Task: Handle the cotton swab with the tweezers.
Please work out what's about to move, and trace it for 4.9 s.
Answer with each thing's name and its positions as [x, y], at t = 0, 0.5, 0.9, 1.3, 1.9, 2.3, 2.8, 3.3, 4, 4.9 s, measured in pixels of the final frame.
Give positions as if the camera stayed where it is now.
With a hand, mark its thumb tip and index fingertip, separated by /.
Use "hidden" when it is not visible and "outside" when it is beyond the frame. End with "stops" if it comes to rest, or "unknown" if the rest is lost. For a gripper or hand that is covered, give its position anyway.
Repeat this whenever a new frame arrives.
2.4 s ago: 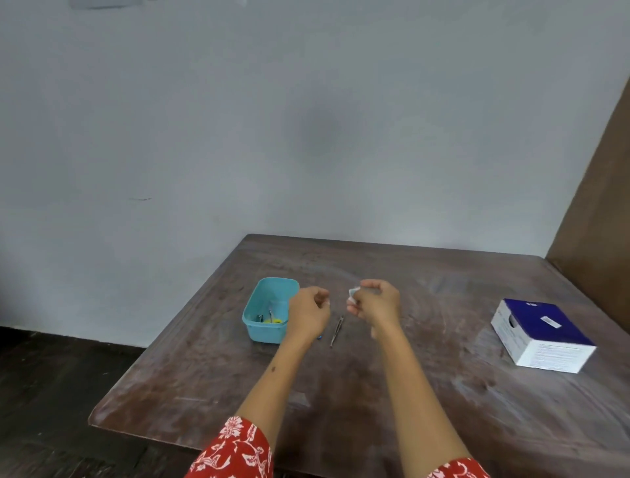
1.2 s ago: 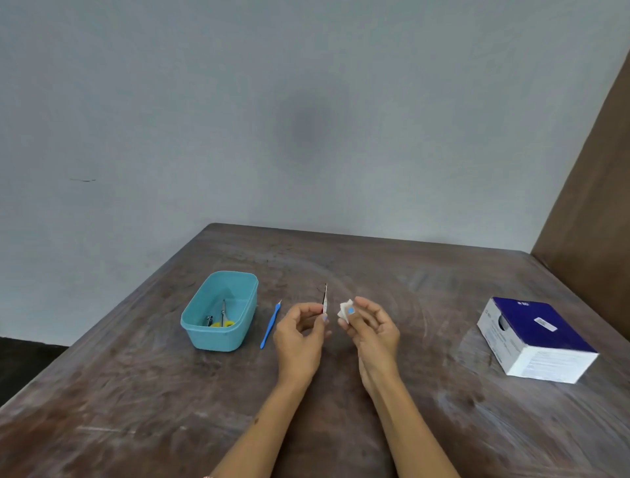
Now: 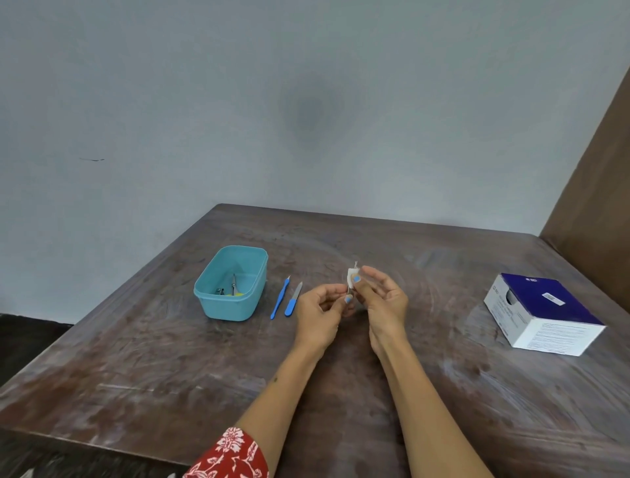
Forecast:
small white cotton swab pad: [352, 276] [350, 282] [344, 279] [343, 276] [344, 278] [344, 280] [347, 278] [343, 284] [346, 278] [336, 298]
metal tweezers: [352, 282] [352, 285] [346, 282] [345, 281] [345, 283] [345, 279] [350, 276] [346, 274] [348, 275] [329, 282]
left hand: [348, 298]/[350, 289] [348, 299]/[351, 290] [344, 295]/[346, 287] [343, 296]/[343, 286] [343, 297]/[343, 288] [345, 296]/[345, 285] [347, 300]/[347, 293] [344, 300]/[346, 292] [345, 300]/[346, 292] [336, 282]/[339, 280]
right hand: [354, 281]/[361, 270] [350, 282]/[355, 275] [344, 280]/[349, 273] [341, 276]/[348, 268] [342, 277]/[348, 270] [344, 281]/[349, 272] [346, 278]/[352, 270] [341, 286]/[346, 277] [345, 279]/[355, 265] [332, 299]/[341, 275]

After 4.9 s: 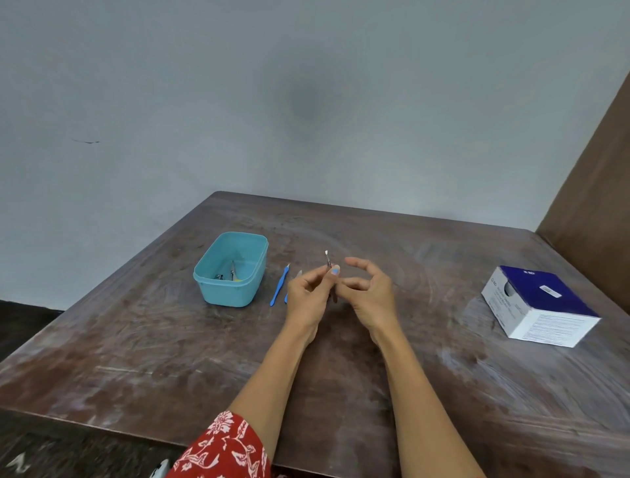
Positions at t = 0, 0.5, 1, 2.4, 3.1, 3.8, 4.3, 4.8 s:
small white cotton swab pad: [337, 286] [331, 297] [335, 295] [355, 276] [353, 265] stops
metal tweezers: [331, 270] [328, 270] [333, 269] [333, 266] [345, 273] [347, 279] stops
left hand: [337, 270]/[340, 268] [334, 271]/[340, 268] [336, 275]/[339, 272] [335, 277]/[343, 277] [346, 284]/[353, 284] [347, 287]/[355, 284] stops
right hand: [333, 287]/[343, 263] [327, 297]/[335, 276] [332, 289]/[347, 271] [355, 277]/[367, 266] [351, 267]/[360, 250] [349, 266]/[369, 255] stops

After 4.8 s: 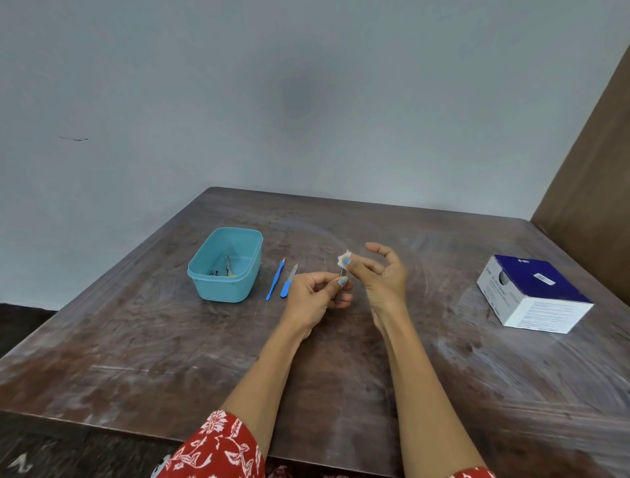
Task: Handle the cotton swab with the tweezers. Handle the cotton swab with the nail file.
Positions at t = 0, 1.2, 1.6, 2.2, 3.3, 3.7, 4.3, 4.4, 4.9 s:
small white cotton swab pad: [345, 260] [341, 260] [342, 266] [332, 257] [341, 264] [343, 263] [342, 262] [342, 261] [346, 257]
metal tweezers: [343, 274] [340, 270] [341, 269] [299, 253] [250, 263] [233, 266] stops
blue-handled nail file: [288, 281] [288, 281] [288, 281] [288, 281] [288, 281] [296, 275] [305, 269] [306, 268] [324, 260]
left hand: [343, 282]/[350, 282] [341, 278]/[349, 277] [342, 278]/[349, 277] [302, 263]/[299, 260] [223, 253]/[224, 249] [287, 266]/[287, 269] [285, 281]/[295, 274] [292, 271]/[299, 265] [327, 270]/[320, 255]
right hand: [346, 258]/[366, 243] [342, 261]/[364, 242] [341, 266]/[362, 252] [331, 258]/[351, 246] [341, 259]/[359, 251] [346, 259]/[361, 251] [346, 260]/[360, 250] [346, 260]/[360, 250] [348, 254]/[355, 250]

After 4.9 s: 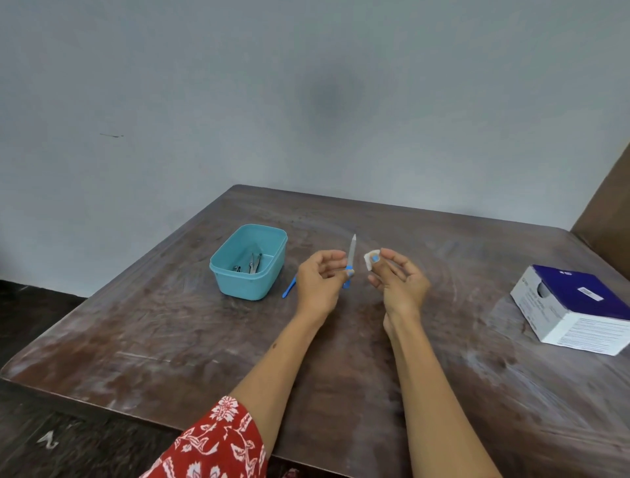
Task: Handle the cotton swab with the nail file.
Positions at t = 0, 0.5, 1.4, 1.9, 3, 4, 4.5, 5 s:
blue-handled nail file: [350, 260] [361, 266] [363, 269] [359, 269] [361, 271] [360, 278] [364, 275] [358, 280]
left hand: [350, 272]/[344, 256] [362, 277]/[360, 268] [360, 286]/[360, 276] [358, 286]/[357, 276] [358, 287]/[358, 280] [360, 292]/[363, 285] stops
right hand: [373, 257]/[381, 252] [376, 260]/[382, 251] [366, 260]/[386, 252] [359, 264]/[383, 255] [364, 261]/[381, 255] [368, 258]/[376, 254] [372, 257]/[380, 247] [365, 260]/[374, 252]

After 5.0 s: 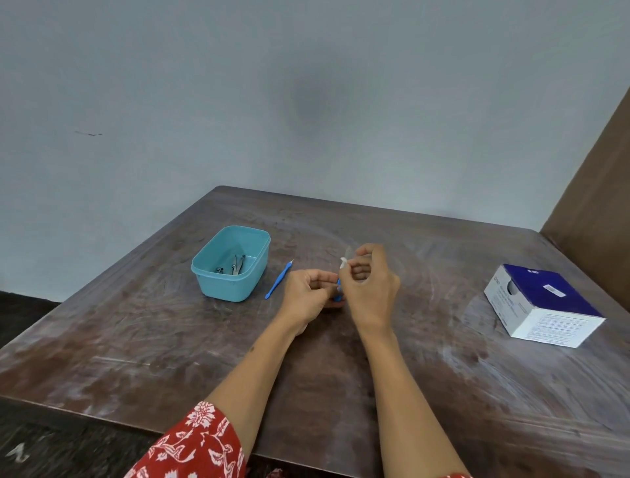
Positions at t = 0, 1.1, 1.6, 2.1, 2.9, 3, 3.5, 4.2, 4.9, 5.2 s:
small white cotton swab pad: [344, 262] [342, 267] [342, 265] [338, 274] [335, 273] [332, 275] [331, 277] [333, 275] [330, 282] [327, 291]
blue-handled nail file: [340, 280] [342, 274] [341, 273] [339, 267] [334, 269] [331, 262] stops
left hand: [341, 291]/[344, 283] [338, 293]/[342, 285] [339, 291]/[342, 283] [336, 286]/[338, 276] [334, 268]/[337, 273] [333, 269]/[335, 273] [330, 273]/[332, 272] stops
right hand: [347, 261]/[355, 253] [347, 266]/[352, 259] [344, 265]/[351, 257] [340, 273]/[348, 262] [340, 271]/[347, 259] [334, 276]/[341, 263] [334, 278]/[346, 267] [334, 277]/[349, 267] [331, 282]/[350, 267] [329, 291]/[343, 274]

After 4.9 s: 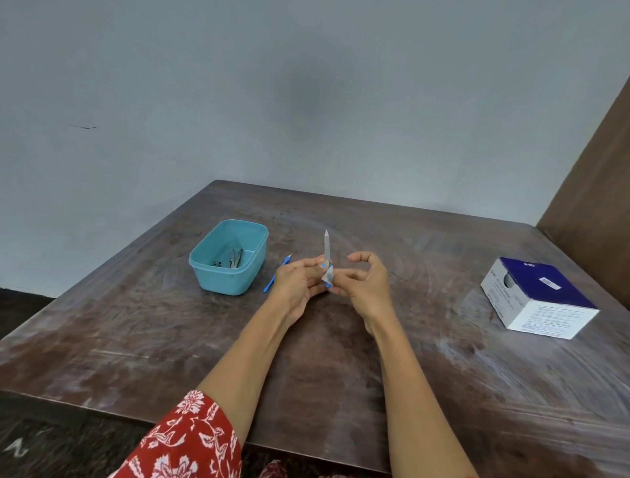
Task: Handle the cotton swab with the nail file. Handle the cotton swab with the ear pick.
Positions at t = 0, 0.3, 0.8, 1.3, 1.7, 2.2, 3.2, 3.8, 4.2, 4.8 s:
small white cotton swab pad: [328, 275] [325, 285] [336, 280] [346, 253] [349, 252] [351, 257] [339, 265] [338, 265] [340, 265] [345, 261]
blue-handled nail file: [327, 257] [327, 258] [326, 257] [341, 272] [343, 274] [342, 275] hidden hidden [227, 260] [227, 260]
slim blue ear pick: [276, 274] [276, 274] [276, 274] [276, 274] [276, 274] [276, 274] [276, 274] [276, 274] [291, 267] [314, 256]
left hand: [327, 266]/[329, 261] [326, 267]/[328, 262] [326, 264]/[330, 263] [340, 278]/[342, 276] [340, 279]/[342, 277] [339, 279]/[342, 276] [217, 245]/[220, 245] [220, 237]/[226, 235] [281, 260]/[290, 259] [305, 259]/[307, 255]
right hand: [329, 275]/[348, 260] [327, 284]/[341, 268] [338, 280]/[350, 271] [351, 254]/[376, 249] [353, 251]/[377, 246] [353, 264]/[370, 255] [341, 270]/[348, 262] [340, 268]/[347, 262] [343, 269]/[348, 262] [347, 265]/[353, 260]

